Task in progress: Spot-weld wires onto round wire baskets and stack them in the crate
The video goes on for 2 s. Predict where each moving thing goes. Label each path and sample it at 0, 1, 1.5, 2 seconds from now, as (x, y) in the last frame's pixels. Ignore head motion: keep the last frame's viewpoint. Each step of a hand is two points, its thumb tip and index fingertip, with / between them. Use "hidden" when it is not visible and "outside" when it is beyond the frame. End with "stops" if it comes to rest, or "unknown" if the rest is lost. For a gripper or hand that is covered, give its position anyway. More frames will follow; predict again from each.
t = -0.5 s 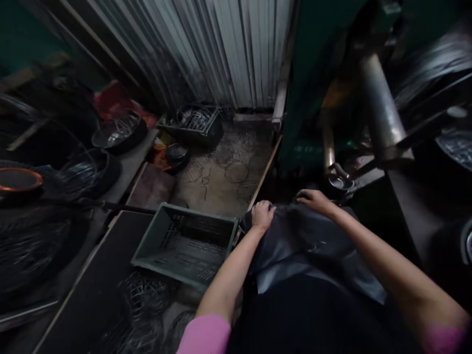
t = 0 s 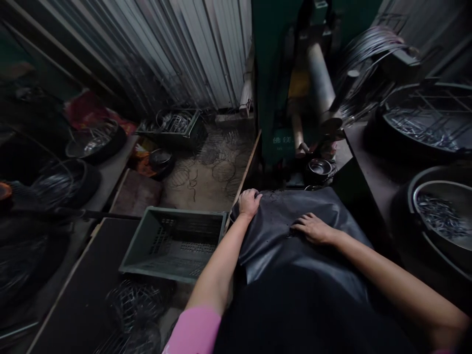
bunch of short wire pieces: (294, 233) (305, 227) (367, 220) (467, 224)
left hand: (261, 194)/(258, 194) (288, 235)/(289, 223) (297, 236)/(301, 228) (297, 236)/(297, 236)
right hand: (305, 234)/(290, 229) (311, 235)/(304, 233) (377, 224)/(370, 227) outside

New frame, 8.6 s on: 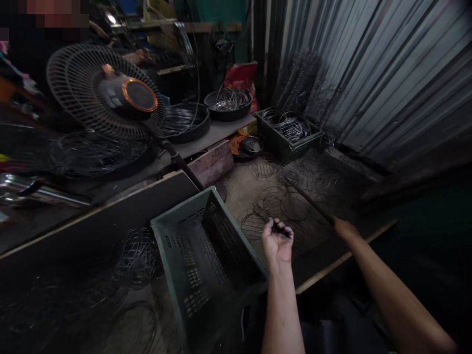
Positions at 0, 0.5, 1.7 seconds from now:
long metal rod: (311, 203) (315, 210) (281, 204)
right hand: (322, 223)/(317, 217) (333, 234)/(329, 225) (293, 222)/(290, 223)

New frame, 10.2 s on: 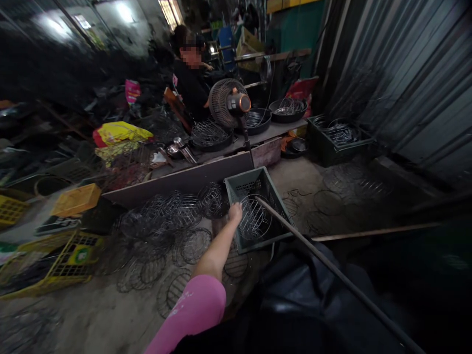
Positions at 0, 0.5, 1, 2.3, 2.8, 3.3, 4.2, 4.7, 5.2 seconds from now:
long metal rod: hidden hidden (348, 242) (346, 198) (348, 189) (353, 186) (336, 217) (348, 243) (361, 243)
round wire basket: (253, 214) (252, 194) (253, 206) stops
left hand: (240, 203)/(241, 206) (249, 196)/(244, 190) (310, 240)/(311, 231) (311, 245)/(316, 240) unknown

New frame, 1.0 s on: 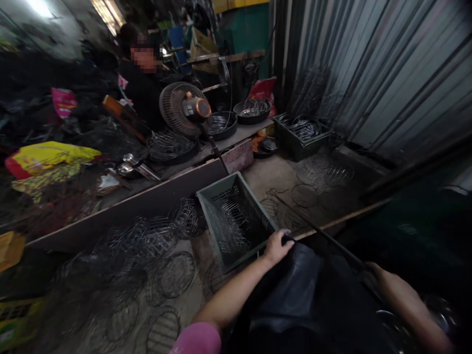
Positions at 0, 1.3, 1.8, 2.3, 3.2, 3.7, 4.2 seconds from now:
long metal rod: (326, 235) (318, 190) (318, 181) (322, 177) (312, 212) (326, 237) (337, 234)
right hand: (363, 267)/(358, 262) (325, 203)/(326, 204) (324, 207)/(321, 206) (321, 202)/(318, 202) (325, 241)/(322, 243) (355, 267)/(354, 270) (363, 263)/(360, 257)

